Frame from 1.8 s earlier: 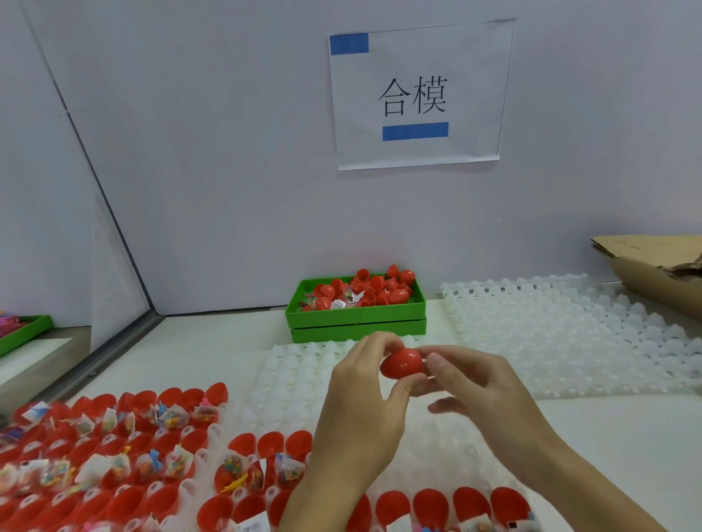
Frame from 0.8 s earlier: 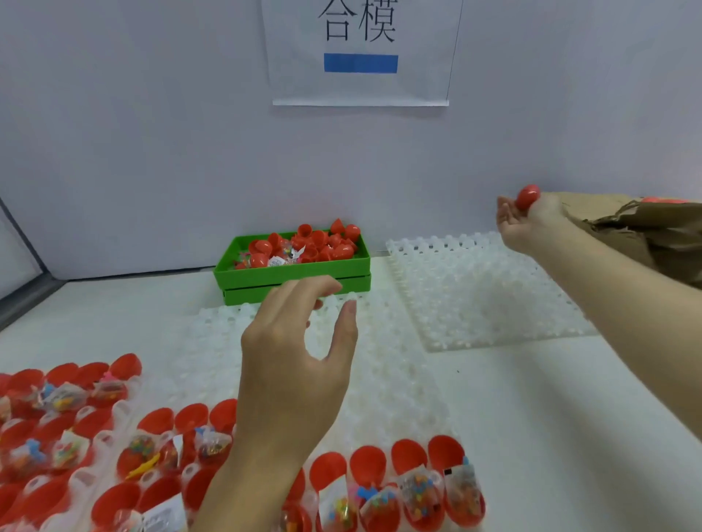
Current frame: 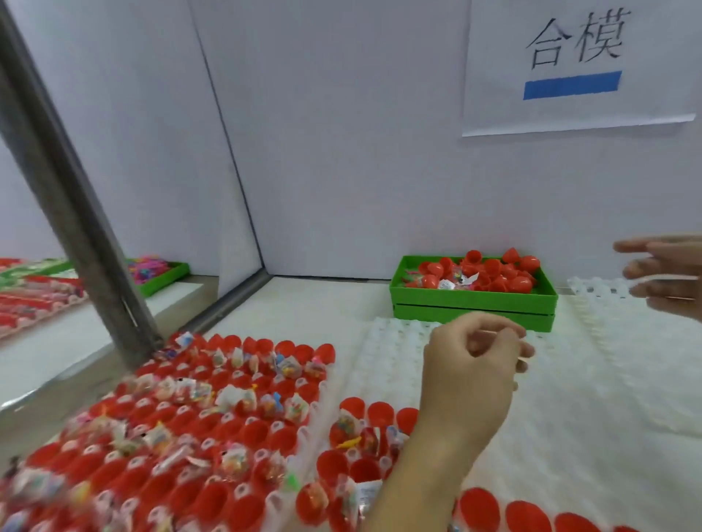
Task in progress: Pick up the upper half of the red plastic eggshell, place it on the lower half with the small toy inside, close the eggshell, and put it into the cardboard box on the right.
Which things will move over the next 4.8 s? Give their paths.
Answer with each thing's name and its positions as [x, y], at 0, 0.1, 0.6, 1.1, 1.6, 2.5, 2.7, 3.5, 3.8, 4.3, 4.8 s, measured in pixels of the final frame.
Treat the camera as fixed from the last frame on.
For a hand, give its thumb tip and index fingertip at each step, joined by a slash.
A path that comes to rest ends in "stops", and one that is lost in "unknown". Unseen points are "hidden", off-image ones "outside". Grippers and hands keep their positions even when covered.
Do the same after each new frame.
red plastic toy egg: [428, 438] [428, 438] [428, 438] [432, 441] [514, 385] [558, 379] [565, 374] [572, 368] [573, 368] [565, 374] [583, 362]
left hand: [508, 331]/[532, 337] [459, 322]/[480, 318] [367, 306]/[382, 301] [372, 306]/[386, 305] [550, 403]/[513, 359] [558, 405]/[552, 373] [558, 383]/[558, 363] [549, 375]/[567, 357] [553, 369]/[573, 367] [558, 368]/[574, 352] [558, 365]/[584, 344]
right hand: [641, 246]/[609, 245] [553, 258]/[530, 259] [397, 349]/[388, 360] [423, 412]/[436, 418] [521, 382]/[553, 394] [572, 375]/[562, 362] [577, 374]/[569, 360] [571, 380]/[571, 355] [571, 380]/[572, 353] [567, 388]/[565, 362] [576, 369]/[578, 345]

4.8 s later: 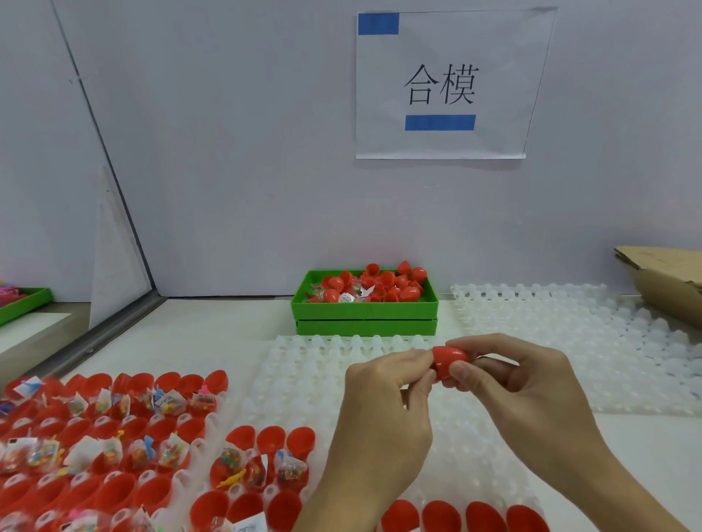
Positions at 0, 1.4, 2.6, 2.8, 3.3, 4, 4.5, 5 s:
red plastic toy egg: [446, 362] [439, 386] [442, 369] [442, 372] [463, 358] [446, 364] [438, 361] [446, 358]
left hand: [433, 367]/[452, 346] [424, 382]/[438, 369] [465, 390]/[462, 352] [462, 396]/[459, 352] [444, 352]/[440, 346] [459, 379]/[449, 344] [452, 370]/[446, 341] [465, 376]/[452, 350]
right hand: [446, 368]/[445, 347] [450, 386]/[432, 369] [445, 364]/[418, 350] [441, 367]/[417, 353] [438, 382]/[443, 332] [459, 358]/[426, 347] [447, 362]/[426, 344] [464, 340]/[413, 366]

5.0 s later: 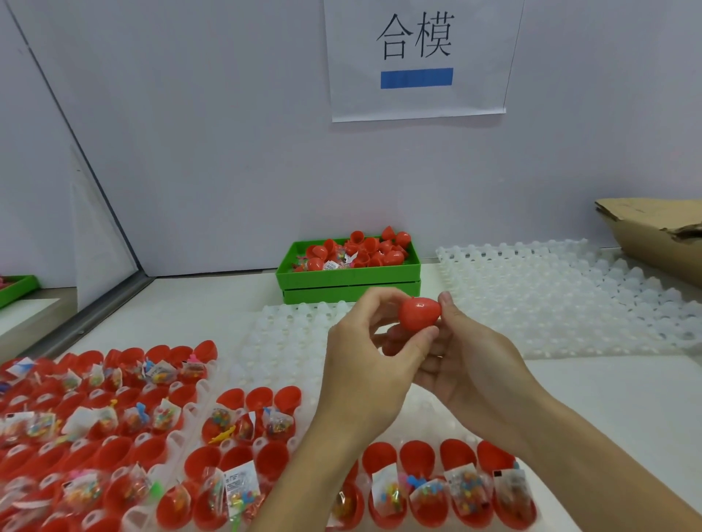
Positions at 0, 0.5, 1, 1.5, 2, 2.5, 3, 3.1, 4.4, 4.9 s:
red plastic toy egg: [419, 313] [409, 308] [426, 282] [558, 219] hidden hidden hidden hidden hidden hidden
red plastic toy egg: [282, 415] [282, 415] [282, 415] [282, 415] [282, 415] [282, 415] [282, 415] [283, 417] [409, 334] [405, 325]
left hand: [438, 328]/[424, 303] [416, 318]/[417, 284] [445, 297]/[428, 251] [427, 310]/[413, 277] [430, 314]/[429, 285] [378, 298]/[389, 290] [296, 286]/[307, 275] [294, 285]/[305, 274] [417, 352]/[405, 335] [417, 350]/[403, 323]
right hand: [437, 295]/[389, 323] [423, 308]/[392, 313] [434, 279]/[431, 268] [564, 215]/[541, 226] [616, 215]/[613, 193] [447, 267]/[431, 266] [290, 382]/[294, 384] [278, 385]/[291, 388] [422, 321]/[425, 320] [412, 326]/[410, 305]

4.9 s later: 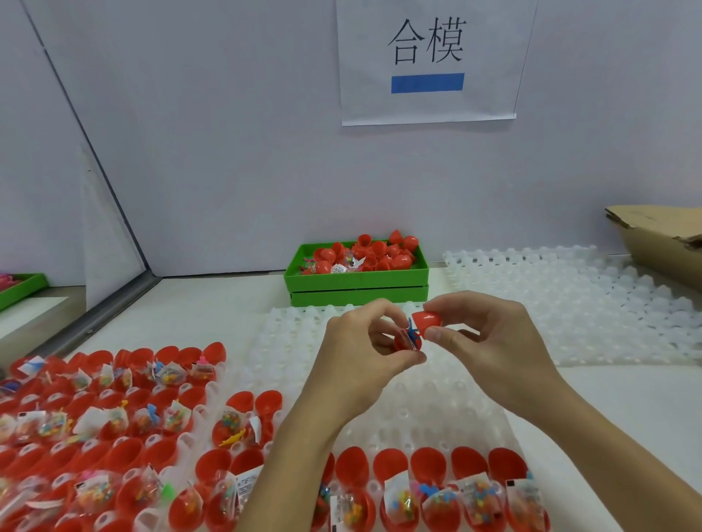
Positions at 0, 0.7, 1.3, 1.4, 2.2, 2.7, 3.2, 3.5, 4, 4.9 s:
red plastic toy egg: [417, 331] [424, 324] [418, 332] [417, 336] [423, 314] [420, 313] [415, 318] [423, 315] [424, 312] [426, 321]
left hand: [427, 356]/[414, 328] [422, 341]/[417, 306] [417, 337]/[419, 326] [417, 338]/[421, 330] [425, 328]/[418, 299] [421, 322]/[420, 298] [419, 319]/[419, 307] [420, 318]/[424, 297] [427, 327]/[424, 290] [417, 327]/[430, 309]
right hand: [423, 332]/[421, 311] [428, 322]/[430, 302] [422, 336]/[422, 311] [419, 345]/[417, 320] [427, 326]/[424, 296] [431, 324]/[426, 298] [421, 333]/[417, 306] [424, 326]/[423, 302] [430, 326]/[420, 295] [433, 330]/[417, 305]

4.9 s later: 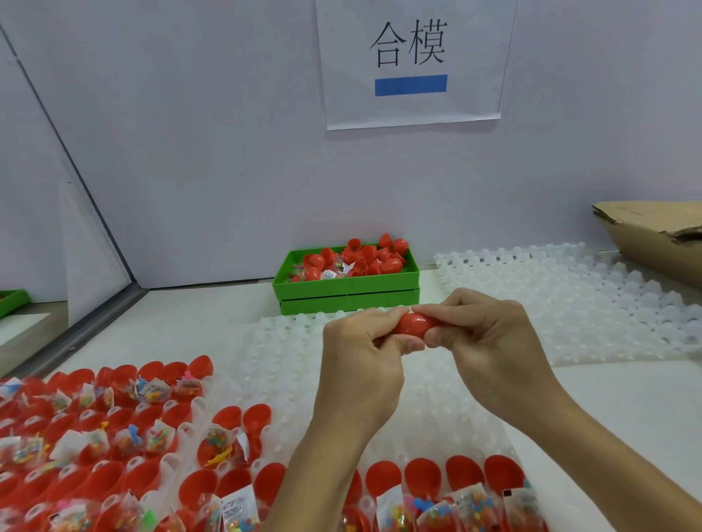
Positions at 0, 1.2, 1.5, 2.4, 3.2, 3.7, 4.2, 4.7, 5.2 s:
red plastic toy egg: [416, 326] [420, 329] [416, 324] [419, 328] [408, 317] [404, 315] [399, 307] [387, 294] [395, 313]
left hand: [407, 332]/[420, 313] [405, 336]/[422, 311] [418, 328]/[421, 308] [424, 325]/[434, 308] [419, 320]/[406, 307] [403, 308]/[407, 300] [415, 307]/[394, 293] [367, 290]/[393, 282] [417, 317]/[389, 306]
right hand: [424, 335]/[406, 309] [431, 337]/[413, 313] [429, 328]/[407, 304] [422, 322]/[395, 310] [425, 321]/[413, 287] [435, 306]/[418, 300] [439, 310]/[423, 309] [438, 308]/[424, 304] [422, 307]/[416, 309]

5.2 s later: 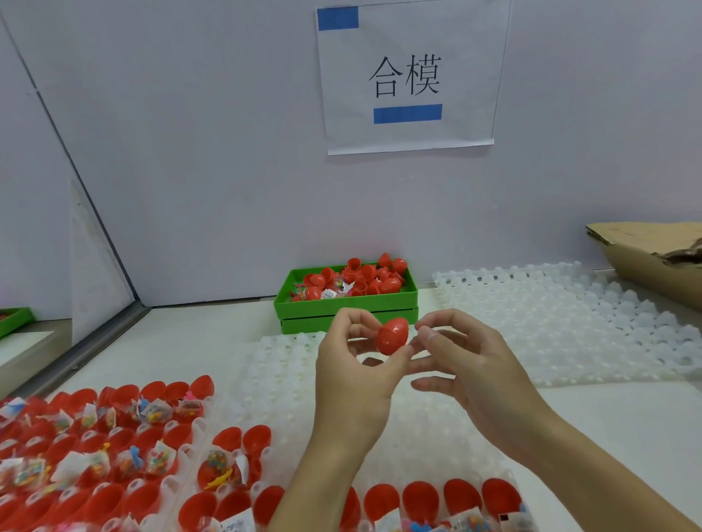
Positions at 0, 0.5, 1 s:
red plastic toy egg: [393, 336] [415, 333] [459, 292]
left hand: [414, 339]/[387, 329] [425, 341]/[412, 314] [408, 337]/[392, 294]
right hand: [419, 329]/[413, 332] [429, 326]/[404, 322] [467, 290]/[452, 293]

